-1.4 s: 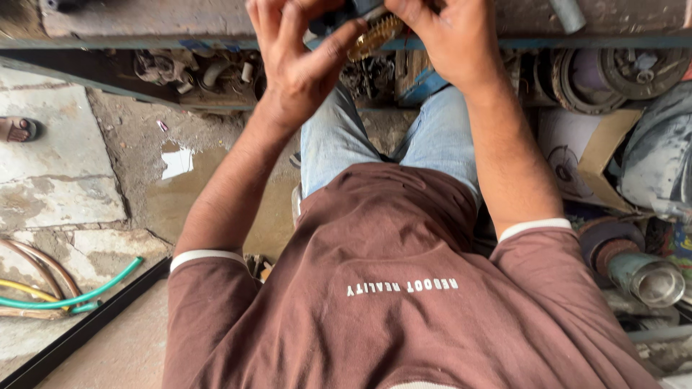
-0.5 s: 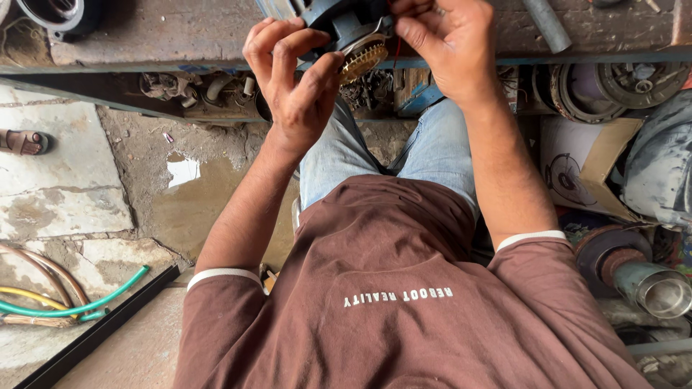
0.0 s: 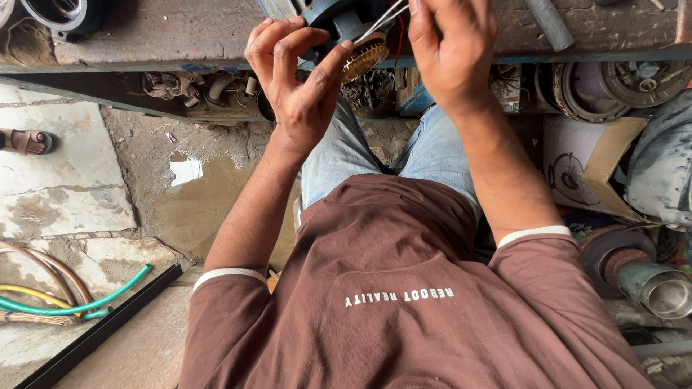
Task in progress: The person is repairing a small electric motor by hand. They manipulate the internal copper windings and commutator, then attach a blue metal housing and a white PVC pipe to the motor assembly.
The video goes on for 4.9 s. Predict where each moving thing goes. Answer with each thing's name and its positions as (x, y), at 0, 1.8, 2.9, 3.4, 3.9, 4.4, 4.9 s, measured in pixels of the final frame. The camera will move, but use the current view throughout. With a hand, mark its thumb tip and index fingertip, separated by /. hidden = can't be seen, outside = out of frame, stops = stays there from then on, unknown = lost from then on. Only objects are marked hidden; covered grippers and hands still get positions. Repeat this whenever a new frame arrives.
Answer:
electric pump motor with orange terminal box: (337, 15) (351, 26) (352, 25) (352, 25) (353, 30) (354, 33) (364, 47)
white thread: (384, 19) (388, 38) (393, 24) (383, 29) (373, 33) (365, 37) hidden
left hand: (344, 57)/(349, 44) (346, 54)/(366, 33) (343, 58)/(370, 41) (339, 60)/(365, 33) (345, 54)/(370, 36) (345, 55)/(347, 27) (343, 54)/(354, 35)
right hand: (415, 2)/outside (411, 33)/(411, 15) (417, 22)/(412, 23) unknown

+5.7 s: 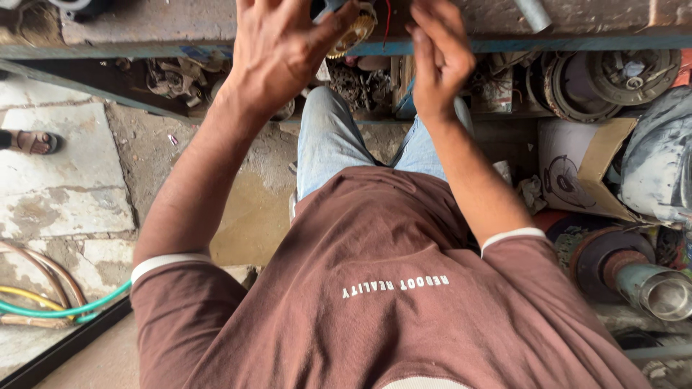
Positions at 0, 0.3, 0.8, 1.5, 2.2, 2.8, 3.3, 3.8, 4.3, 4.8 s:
electric pump motor with orange terminal box: (335, 9) outside outside stops
left hand: (329, 29)/(346, 14) (327, 26)/(345, 18) (332, 30)/outside outside outside outside outside (47, 3)/outside outside (65, 7)/outside
right hand: (420, 32)/(414, 13) (455, 79)/(452, 68) (426, 142)/(423, 138) (461, 39)/(457, 28) (470, 22)/(464, 15) (457, 24)/(451, 19) (451, 29)/(447, 24) (456, 35)/(454, 26) (451, 31)/(447, 22) (451, 31)/(447, 23)

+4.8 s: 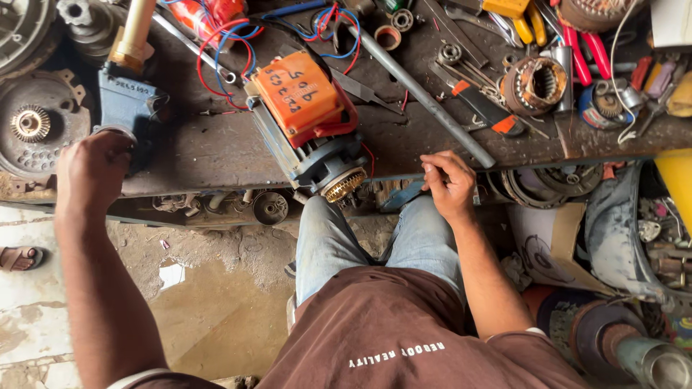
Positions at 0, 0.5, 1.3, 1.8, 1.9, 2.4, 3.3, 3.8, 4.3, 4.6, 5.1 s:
blue pump housing with white PVC pipe: (128, 106) (128, 106) (128, 106) (128, 106) (128, 106) (128, 106) (128, 106) (124, 92) (117, 86) (120, 100) (108, 143)
bunch of steel bolts: hidden (91, 132) (213, 156) stops
left hand: (124, 155)/(129, 143) (124, 139)/(118, 124) (145, 150)/(134, 153) (152, 162)/(124, 160) (153, 162)/(121, 163) (146, 161)/(122, 153) (183, 157)/(178, 154) (156, 102)/(97, 77) (159, 95)/(76, 62) (142, 104)/(53, 67) (72, 132)/(44, 85)

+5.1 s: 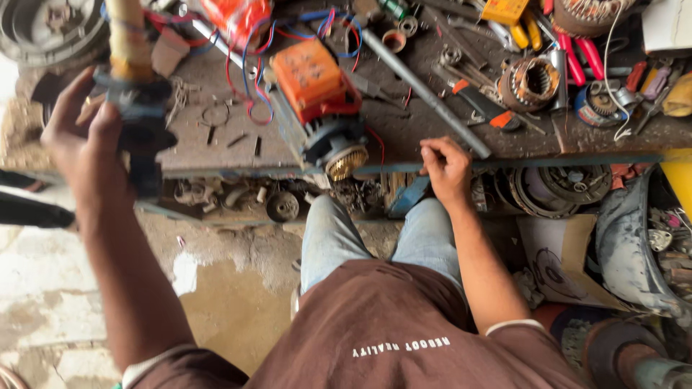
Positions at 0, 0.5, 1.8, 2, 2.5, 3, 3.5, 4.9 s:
electric pump motor with orange terminal box: (316, 106) (316, 106) (316, 106) (316, 106) (316, 106) (316, 106) (316, 106) (357, 122)
blue pump housing with white PVC pipe: (138, 121) (155, 171) (244, 307) (257, 337) (289, 383) (424, 338) (442, 268) (512, 254)
left hand: (109, 108)/(88, 70) (112, 161)/(134, 102) (238, 304)/(257, 231) (261, 340)/(292, 268) (295, 372)/(344, 308) (422, 345)/(458, 256) (345, 229)/(347, 214) (375, 148)/(390, 110)
right hand: (424, 149)/(421, 145) (367, 166)/(365, 126) unknown

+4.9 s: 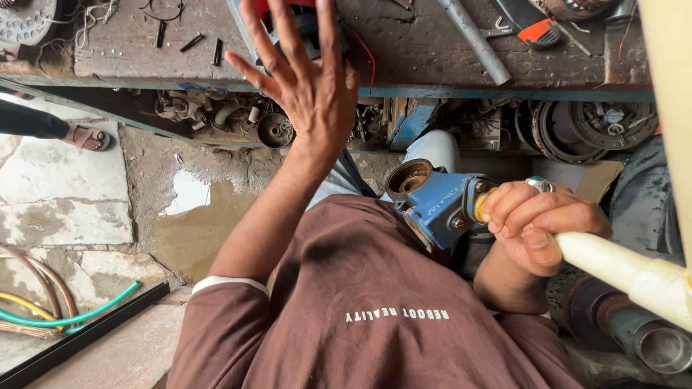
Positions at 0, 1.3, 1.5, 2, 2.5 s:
blue pump housing with white PVC pipe: (441, 205) (360, 155) (388, 140) (359, 123) (366, 100)
left hand: (320, 62)/(323, 4) (318, 144)/(355, 123) (328, 135)/(359, 109) (319, 132)/(356, 109) (316, 123)/(355, 105)
right hand: (534, 232)/(536, 230) (500, 159)/(484, 158) (536, 110)/(496, 138) (444, 64)/(433, 100) outside/(458, 43)

